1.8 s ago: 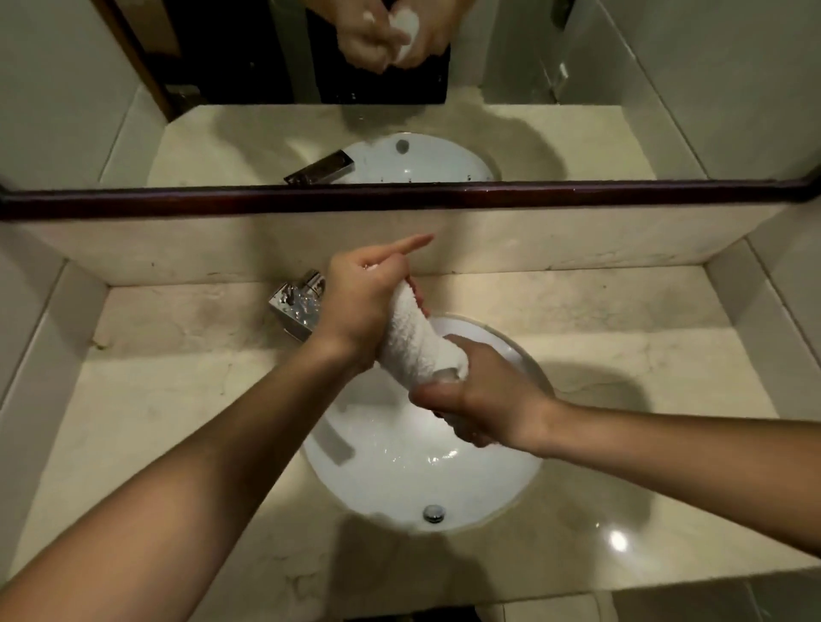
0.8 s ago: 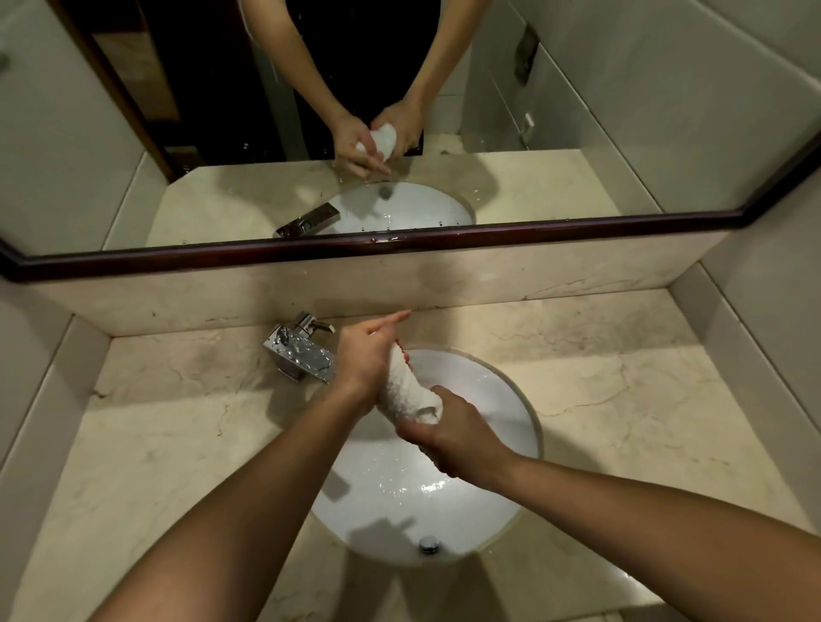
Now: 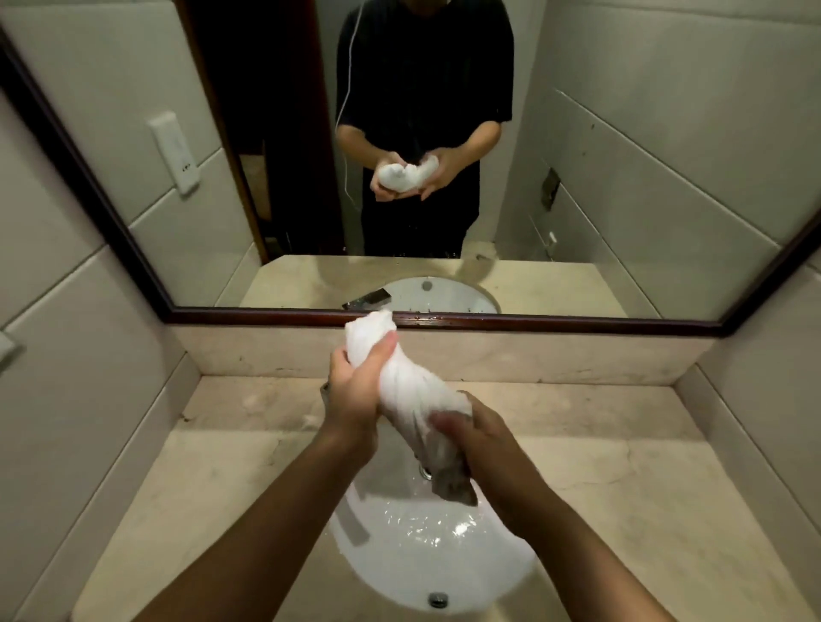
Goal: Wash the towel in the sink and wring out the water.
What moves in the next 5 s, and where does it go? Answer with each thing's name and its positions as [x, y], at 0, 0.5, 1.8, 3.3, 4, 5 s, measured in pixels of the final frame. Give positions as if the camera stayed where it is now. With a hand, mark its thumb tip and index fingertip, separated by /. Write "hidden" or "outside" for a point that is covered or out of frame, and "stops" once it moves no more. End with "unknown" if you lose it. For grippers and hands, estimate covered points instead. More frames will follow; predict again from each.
white towel with flower logo: [413, 398] [391, 359] [342, 409] [356, 339] [346, 364] [321, 444]
left hand: [394, 335]/[373, 340] [286, 302]/[331, 297] [276, 294]/[319, 290] [251, 390]/[267, 395] [306, 348]/[327, 342] [231, 265]/[263, 280]
right hand: [428, 414]/[428, 409] [476, 322]/[448, 349] [383, 337]/[379, 352] [377, 138]/[360, 124] [391, 96]/[406, 57] [408, 422]/[396, 437]

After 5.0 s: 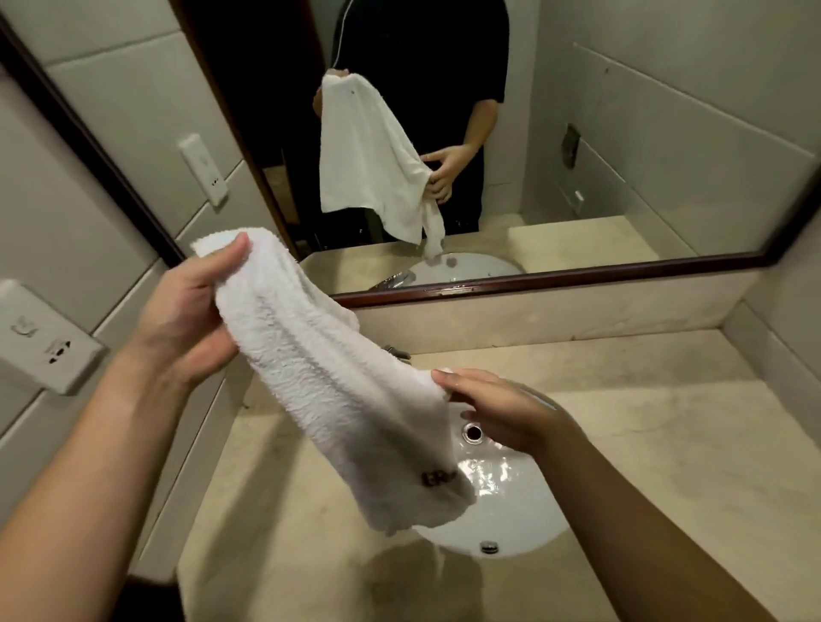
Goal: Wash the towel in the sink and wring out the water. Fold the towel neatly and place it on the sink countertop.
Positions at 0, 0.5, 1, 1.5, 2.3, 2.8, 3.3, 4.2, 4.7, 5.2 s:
white towel with flower logo: [349, 391] [365, 350] [377, 346] [404, 387] [380, 385] [381, 388] [313, 425] [317, 546] [312, 550] [303, 504]
left hand: [251, 242]/[277, 250] [246, 316]/[266, 322] [188, 313]/[229, 305] [242, 375]/[258, 369] [168, 351]/[167, 346] [190, 390]/[187, 378] [47, 425]/[59, 429] [284, 551]/[287, 516] [289, 566]/[271, 522] [278, 496]/[283, 459]
right hand: [429, 372]/[420, 388] [473, 275]/[461, 285] [521, 179]/[505, 192] [515, 263]/[516, 284] [562, 231]/[557, 252] [540, 250]/[534, 252] [636, 403]/[585, 415] [366, 528]/[387, 502] [339, 570]/[342, 526] [383, 523]/[406, 509]

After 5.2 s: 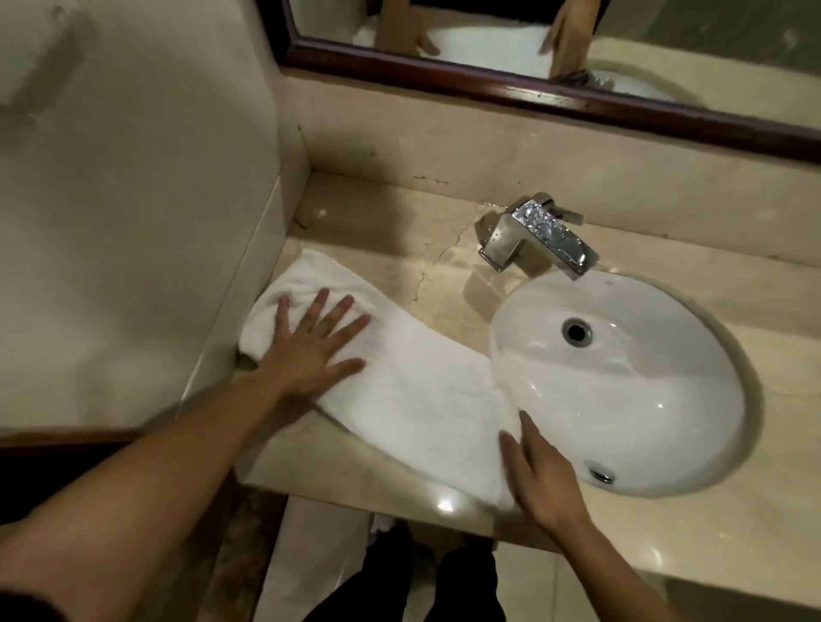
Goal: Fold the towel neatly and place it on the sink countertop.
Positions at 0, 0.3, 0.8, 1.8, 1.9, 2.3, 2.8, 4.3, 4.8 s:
white towel with flower logo: [391, 378] [393, 364] [394, 368] [346, 345] [344, 344] [353, 334] [351, 231] [416, 333] [425, 238]
left hand: [359, 361]/[362, 314] [414, 434]/[427, 397] [488, 498]/[486, 475] [256, 303]/[245, 297] [273, 317]/[254, 301] [357, 340]/[339, 303] [346, 226]/[348, 196] [406, 338]/[410, 297] [421, 235]/[425, 198]
right hand: [506, 433]/[518, 413] [511, 396]/[529, 389] [499, 387]/[492, 396] [380, 256]/[379, 274] [381, 279]/[385, 282] [372, 340]/[371, 305] [357, 229]/[363, 194] [417, 346]/[432, 310] [429, 242]/[444, 209]

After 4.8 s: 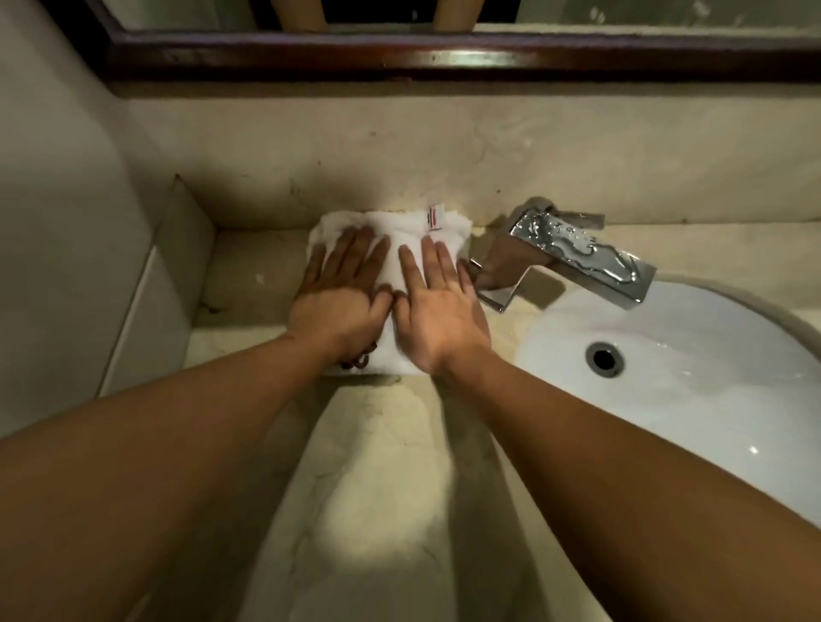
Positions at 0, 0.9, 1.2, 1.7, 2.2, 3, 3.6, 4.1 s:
white towel with flower logo: [391, 289] outside [502, 592] [494, 378] [482, 393] outside outside outside
left hand: [386, 286]/[379, 235] outside/[575, 564] [499, 599]/[489, 514] [492, 366]/[485, 317] [485, 389]/[473, 338] outside/[662, 612] outside/[812, 592] outside
right hand: [399, 293]/[407, 244] outside/[634, 591] [515, 603]/[542, 530] [515, 369]/[523, 320] [499, 385]/[513, 334] outside outside outside

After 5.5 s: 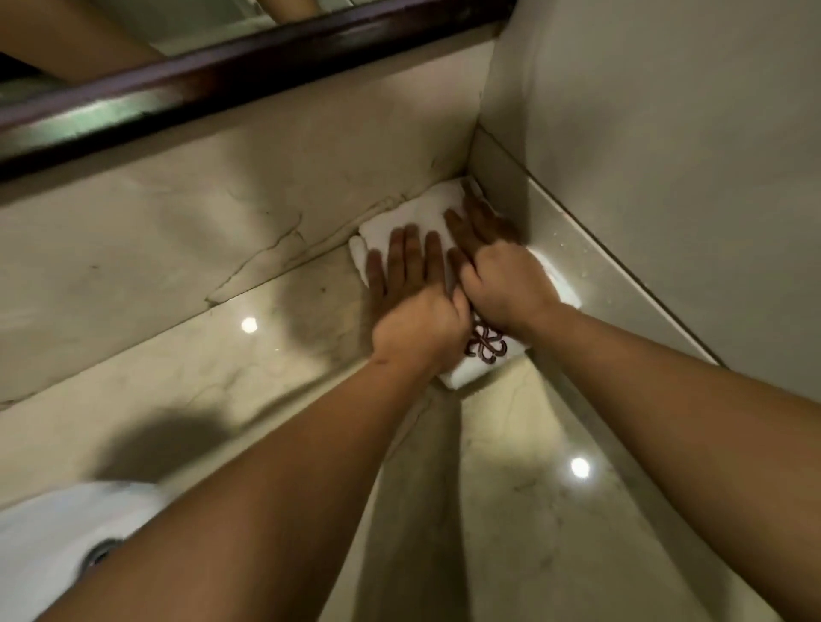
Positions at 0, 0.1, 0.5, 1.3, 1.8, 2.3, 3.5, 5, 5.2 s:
white towel with flower logo: [455, 276] [456, 281] [491, 486] [345, 333] [491, 410] [386, 388] outside [436, 275] [443, 279]
left hand: [454, 284]/[427, 239] [452, 286]/[426, 241] [495, 510]/[454, 440] [312, 336]/[293, 291] [506, 447]/[470, 400] [376, 375]/[330, 330] outside [430, 264]/[409, 233] [443, 275]/[418, 241]
right hand: [456, 254]/[451, 213] [457, 257]/[454, 216] [490, 469]/[480, 405] [334, 315]/[341, 267] [521, 439]/[517, 387] [390, 375]/[378, 322] outside [447, 245]/[441, 210] [450, 252]/[446, 242]

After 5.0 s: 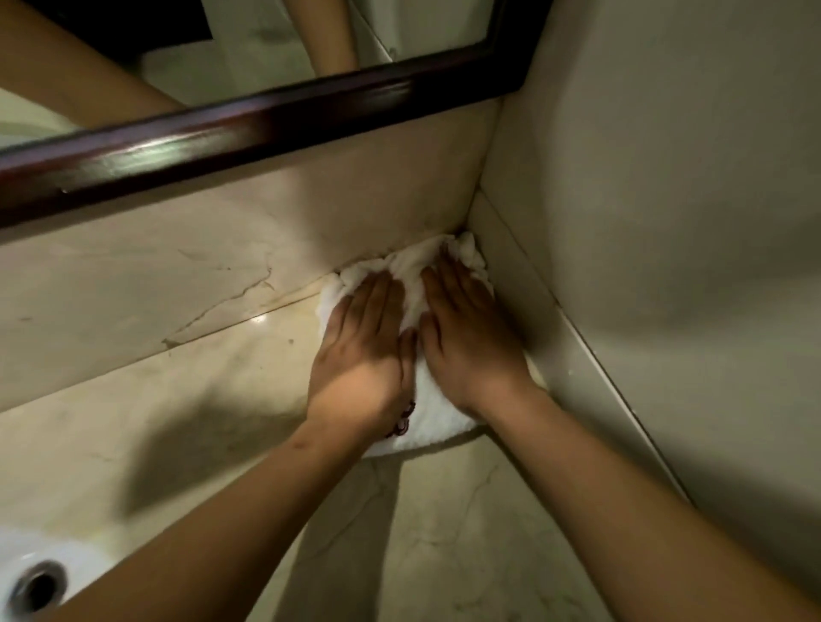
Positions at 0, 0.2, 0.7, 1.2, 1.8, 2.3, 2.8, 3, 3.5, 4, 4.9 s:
white towel with flower logo: [413, 340] [421, 345] [553, 570] [353, 569] [258, 571] outside outside outside outside outside outside
left hand: [407, 330]/[391, 290] [418, 346]/[399, 300] [561, 609]/[530, 536] [334, 577]/[307, 502] [238, 589]/[206, 513] outside outside outside outside outside outside
right hand: [427, 313]/[431, 267] [429, 321]/[434, 298] [582, 571]/[578, 498] [362, 539]/[366, 463] [260, 555]/[255, 479] outside outside outside outside outside outside

